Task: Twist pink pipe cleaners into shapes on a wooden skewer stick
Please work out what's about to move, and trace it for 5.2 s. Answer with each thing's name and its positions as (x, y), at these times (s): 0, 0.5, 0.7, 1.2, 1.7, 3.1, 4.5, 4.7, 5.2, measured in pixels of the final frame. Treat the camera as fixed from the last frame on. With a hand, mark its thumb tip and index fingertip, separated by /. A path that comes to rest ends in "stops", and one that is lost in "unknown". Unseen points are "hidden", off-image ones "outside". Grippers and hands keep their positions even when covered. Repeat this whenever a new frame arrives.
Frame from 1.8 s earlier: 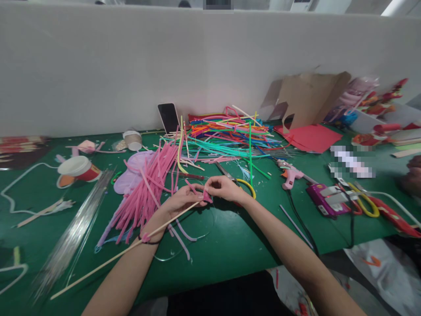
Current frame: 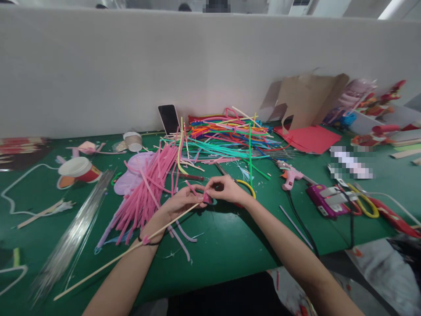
wooden skewer with pink wraps and wire loops: (139, 244) (139, 244) (139, 244) (138, 242) (153, 227) (137, 239) (143, 239) (155, 242) (211, 238)
left hand: (205, 199)/(206, 190) (204, 200)/(206, 191) (205, 200)/(206, 191) (205, 200)/(205, 190) (198, 184)/(205, 195) (187, 180)/(192, 181) (191, 182)/(192, 188) (193, 179)/(194, 187) (202, 189)/(205, 187)
right hand: (208, 193)/(206, 194) (207, 194)/(207, 195) (207, 194)/(206, 195) (207, 194)/(207, 195) (211, 179)/(212, 182) (189, 205)/(194, 209) (214, 172)/(212, 169) (203, 183)/(200, 180) (216, 176)/(211, 175)

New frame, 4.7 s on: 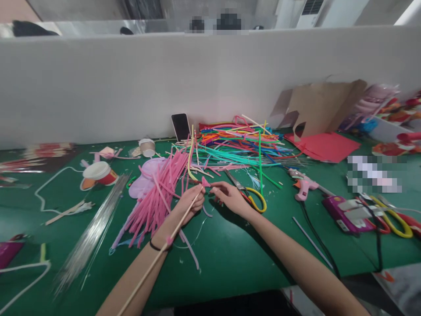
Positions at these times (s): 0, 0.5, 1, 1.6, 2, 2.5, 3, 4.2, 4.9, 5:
wooden skewer with pink wraps and wire loops: (166, 247) (220, 247) (224, 248) (225, 247) (225, 249) (226, 250) (220, 241) (229, 250) (227, 261) (226, 262)
pink pipe cleaner: hidden hidden hidden (173, 163) (234, 174) (235, 176) (257, 173) (253, 171) (223, 164) (219, 164)
left hand: (203, 186)/(204, 193) (213, 196)/(215, 193) (170, 181)/(165, 176) (170, 178)/(164, 173) (212, 198)/(217, 192) (210, 197)/(211, 198) (228, 188)/(222, 197) (226, 194)/(225, 202) (219, 188)/(218, 184) (219, 188)/(218, 185)
right hand: (213, 190)/(210, 187) (226, 183)/(221, 182) (231, 184)/(228, 184) (223, 186)/(221, 183) (221, 184)/(217, 187) (253, 165)/(248, 171) (276, 162)/(266, 165) (249, 169)/(244, 180) (226, 183)/(225, 193) (224, 184)/(224, 194)

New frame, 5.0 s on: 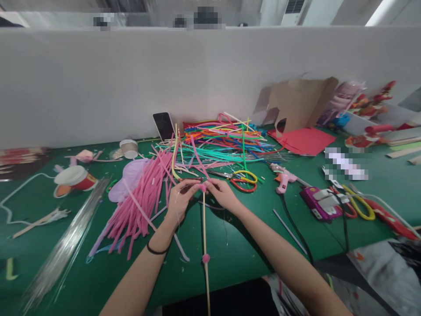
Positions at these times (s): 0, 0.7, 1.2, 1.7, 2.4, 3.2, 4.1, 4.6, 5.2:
wooden skewer with pink wraps and wire loops: (206, 259) (206, 260) (203, 252) (187, 250) (187, 253) (195, 244) (208, 228) (207, 231) (190, 231)
pink pipe cleaner: (200, 163) (202, 162) (226, 155) (232, 159) (241, 191) (221, 213) (217, 169) (214, 173) (209, 187)
left hand: (200, 186)/(199, 184) (200, 189)/(199, 186) (205, 187)/(207, 179) (213, 194)/(213, 195) (202, 188)/(203, 189) (201, 185)/(204, 182) (189, 183)/(190, 184) (202, 191)/(198, 186) (195, 187)/(195, 181)
right hand: (205, 183)/(206, 193) (204, 183)/(206, 193) (219, 171)/(215, 181) (225, 169)/(217, 177) (208, 187)/(200, 188) (203, 188)/(205, 192) (226, 165)/(225, 164) (220, 172)/(216, 169) (221, 178)/(218, 172)

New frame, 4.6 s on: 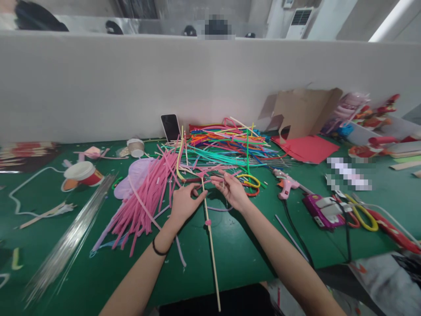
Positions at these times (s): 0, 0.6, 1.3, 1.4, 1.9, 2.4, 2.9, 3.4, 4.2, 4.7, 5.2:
wooden skewer with pink wraps and wire loops: (209, 233) (193, 232) (201, 230) (201, 231) (202, 231) (205, 235) (203, 242) (206, 236) (207, 236) (208, 236) (210, 245)
pink pipe cleaner: (218, 175) (213, 189) (207, 187) (206, 187) (207, 184) (204, 191) (213, 187) (217, 173) (227, 171) (212, 183) (209, 186)
left hand: (205, 192)/(201, 187) (200, 188)/(199, 182) (186, 181)/(186, 181) (190, 186)/(187, 188) (192, 191)/(192, 191) (191, 183)/(186, 175) (196, 187)/(197, 187) (197, 189)/(197, 188) (197, 189)/(199, 190) (197, 188)/(197, 187) (200, 190)/(200, 190)
right hand: (225, 175)/(220, 171) (224, 180)/(222, 175) (232, 184)/(223, 170) (231, 179)/(224, 171) (213, 189)/(211, 185) (213, 188)/(212, 190) (213, 194)/(208, 195) (221, 185)/(215, 183) (215, 183)/(220, 180) (214, 186)/(206, 183) (211, 192)/(202, 186)

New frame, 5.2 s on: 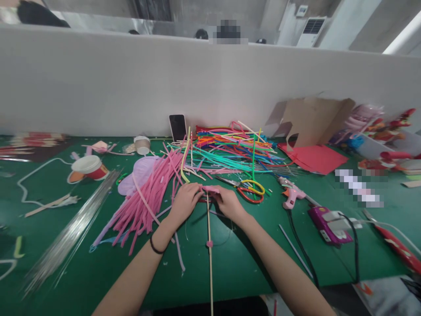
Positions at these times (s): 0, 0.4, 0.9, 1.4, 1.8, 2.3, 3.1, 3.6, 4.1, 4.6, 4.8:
wooden skewer with pink wraps and wire loops: (210, 250) (223, 251) (222, 254) (216, 254) (215, 255) (216, 257) (215, 258) (216, 259) (216, 260) (213, 252) (215, 250)
pink pipe cleaner: (213, 190) (218, 194) (221, 183) (220, 179) (211, 180) (197, 186) (199, 177) (202, 167) (193, 189) (179, 200) (178, 198)
right hand: (214, 195)/(205, 189) (217, 193)/(211, 195) (214, 193)/(209, 193) (214, 193)/(209, 193) (212, 194)/(207, 194) (213, 193)/(209, 195) (210, 194)/(207, 195) (209, 193)/(207, 191) (207, 196)/(207, 196) (215, 187)/(215, 189) (218, 184)/(218, 187)

